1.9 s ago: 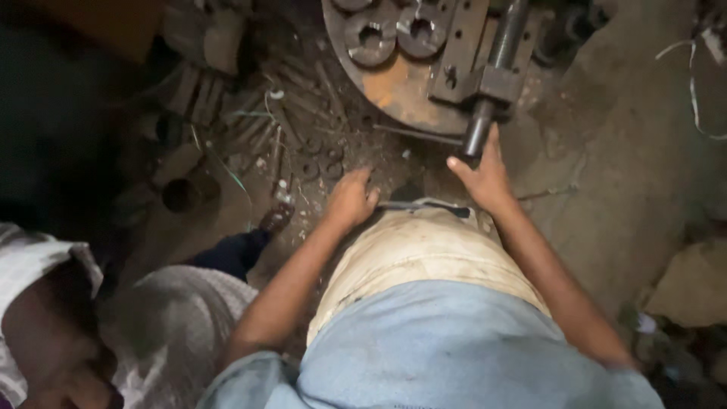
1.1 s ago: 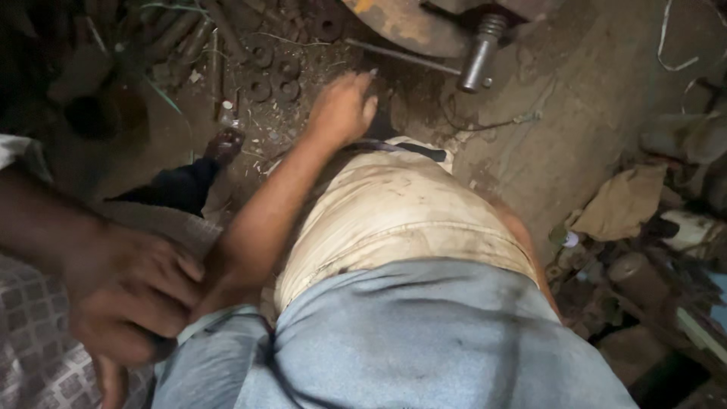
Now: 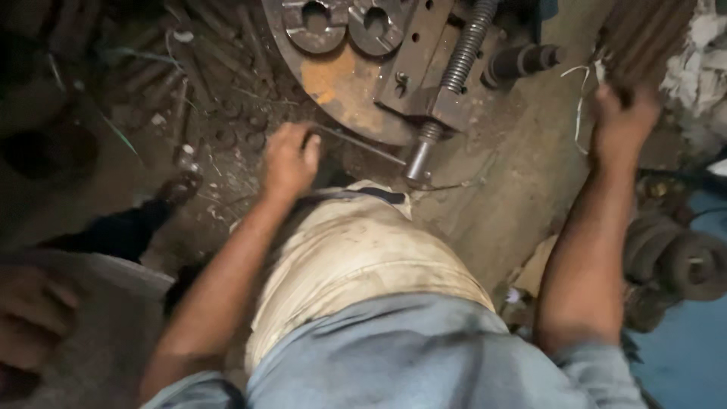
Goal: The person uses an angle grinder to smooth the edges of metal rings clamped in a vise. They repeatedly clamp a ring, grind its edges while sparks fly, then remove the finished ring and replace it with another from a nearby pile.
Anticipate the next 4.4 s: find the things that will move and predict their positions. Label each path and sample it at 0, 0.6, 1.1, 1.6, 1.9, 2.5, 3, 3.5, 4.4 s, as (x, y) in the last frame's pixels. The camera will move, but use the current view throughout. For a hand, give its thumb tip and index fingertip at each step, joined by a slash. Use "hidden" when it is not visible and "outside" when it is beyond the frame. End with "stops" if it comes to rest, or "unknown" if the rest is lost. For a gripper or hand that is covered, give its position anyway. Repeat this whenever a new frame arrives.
angle grinder: hidden hidden outside (511, 175) hidden hidden hidden hidden (588, 294)
left hand: (316, 137)/(311, 125) (269, 194)/(261, 192) (266, 170)/(256, 163) (290, 127)/(280, 112) (353, 145)/(361, 125) outside outside (406, 284)/(427, 257) (518, 75)/(550, 24)
right hand: (597, 78)/(610, 66) outside outside (506, 179)/(503, 179) (460, 233)/(458, 233) (422, 262)/(422, 262) (420, 268)/(420, 269) (428, 274)/(427, 275) (521, 341)/(522, 305)

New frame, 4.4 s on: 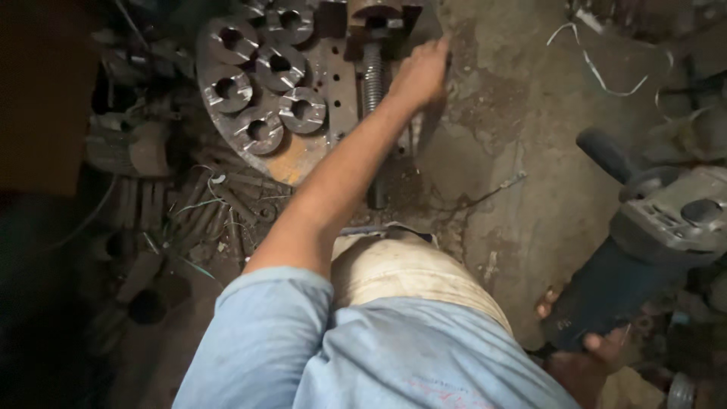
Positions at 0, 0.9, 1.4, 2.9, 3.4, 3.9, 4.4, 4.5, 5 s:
angle grinder: (645, 252) (581, 235) (478, 182) (426, 97) (432, 91) (430, 100) (436, 87) stops
left hand: (449, 82)/(447, 31) (439, 71)/(444, 64) (378, 152)/(385, 139) (367, 87)/(371, 37) (372, 73)/(370, 42) (377, 79)/(373, 52) (388, 73)/(382, 43) (385, 72)/(379, 41) (384, 73)/(369, 33)
right hand: (590, 338)/(578, 294) (550, 308)/(526, 278) (531, 259)/(506, 253) (411, 161)/(464, 146) (426, 163)/(474, 144) (434, 172)/(471, 149) (434, 154)/(481, 131) (434, 159)/(482, 139) (436, 162)/(478, 139)

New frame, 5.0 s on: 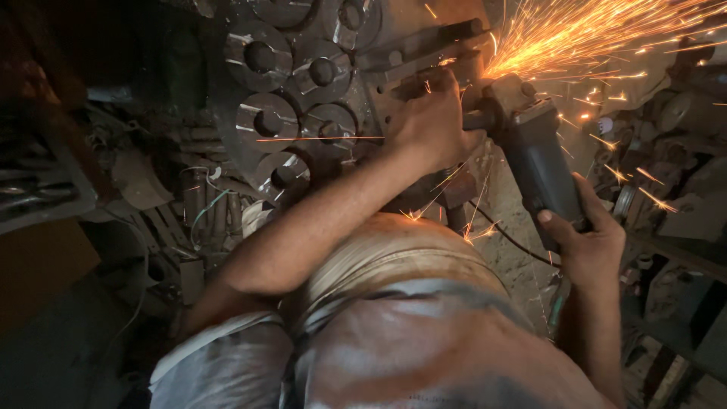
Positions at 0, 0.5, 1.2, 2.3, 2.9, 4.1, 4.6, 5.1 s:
left hand: (480, 138)/(437, 73) (473, 136)/(450, 107) (481, 136)/(455, 128) (470, 128)/(458, 112) (464, 142)/(447, 122) (469, 141)/(448, 127) stops
right hand: (542, 215)/(574, 179) (544, 215)/(561, 175) (551, 211)/(575, 169) (549, 188)/(587, 152) (542, 201)/(575, 167) (550, 200)/(565, 157) stops

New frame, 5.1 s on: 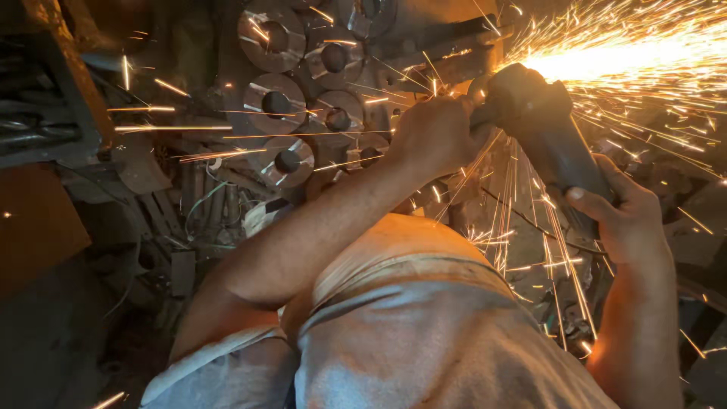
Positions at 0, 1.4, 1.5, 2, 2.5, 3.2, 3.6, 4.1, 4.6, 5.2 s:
angle grinder: (550, 136) (549, 136) (549, 136) (546, 134) (550, 118) (544, 124) (541, 127) (542, 130) (532, 132) (532, 131)
left hand: (490, 131)/(464, 119) (491, 131)/(468, 124) (491, 132)/(466, 128) (489, 128)/(462, 122) (492, 110)/(477, 90) (483, 123)/(457, 107) (489, 122)/(466, 110) (491, 125)/(464, 115) (483, 126)/(458, 111) (481, 131)/(464, 100)
right hand: (572, 194)/(589, 158) (576, 195)/(591, 157) (574, 195)/(586, 157) (576, 190)/(589, 155) (571, 168)/(592, 141) (558, 183)/(586, 153) (563, 185)/(581, 151) (557, 191)/(576, 159) (549, 199)/(568, 165) (538, 196)/(558, 164)

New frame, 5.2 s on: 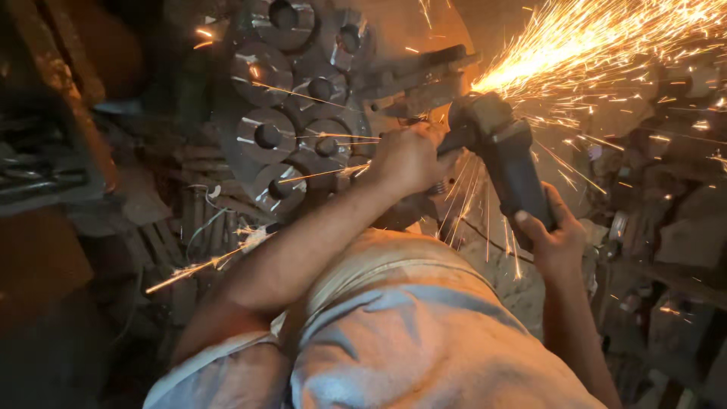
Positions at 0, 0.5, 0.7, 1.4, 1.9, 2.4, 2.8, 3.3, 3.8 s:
angle grinder: (507, 157) (500, 160) (503, 157) (493, 162) (488, 155) (498, 153) (501, 152) (496, 155) (509, 147)
left hand: (460, 159)/(443, 132) (451, 158)/(433, 145) (456, 156)/(436, 135) (444, 161)/(424, 148) (434, 155)/(418, 147) (452, 151)/(432, 129) (449, 153)/(432, 134) (448, 154)/(433, 130) (459, 145)/(445, 126)
right hand: (518, 215)/(536, 184) (513, 219)/(534, 186) (513, 215)/(539, 183) (509, 219)/(529, 190) (503, 208)/(523, 180) (513, 206)/(536, 178) (514, 209)/(533, 180) (509, 212)/(534, 182) (514, 206)/(536, 183)

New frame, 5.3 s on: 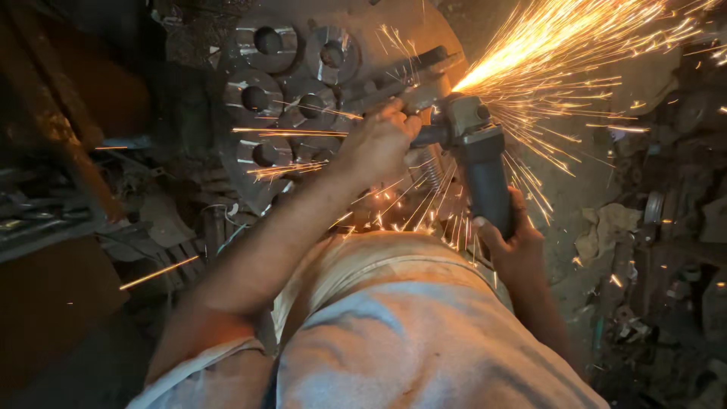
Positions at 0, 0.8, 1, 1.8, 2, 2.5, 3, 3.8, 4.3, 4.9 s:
angle grinder: (478, 157) (470, 158) (478, 156) (466, 163) (489, 151) (473, 160) (479, 154) (472, 156) (497, 165) (479, 159)
left hand: (410, 155)/(413, 128) (404, 149)/(402, 128) (405, 143)/(412, 120) (405, 163)/(393, 145) (424, 144)/(422, 125) (416, 151)/(409, 131) (412, 157)/(406, 133) (416, 150)/(408, 131) (444, 168)/(423, 154) (431, 161)/(411, 142)
right hand: (478, 221)/(497, 191) (469, 220)/(489, 192) (473, 216)/(492, 184) (475, 220)/(493, 186) (494, 210)/(511, 180) (483, 216)/(499, 185) (481, 215)/(498, 187) (478, 216)/(495, 186) (501, 221)/(533, 191) (490, 213)/(511, 178)

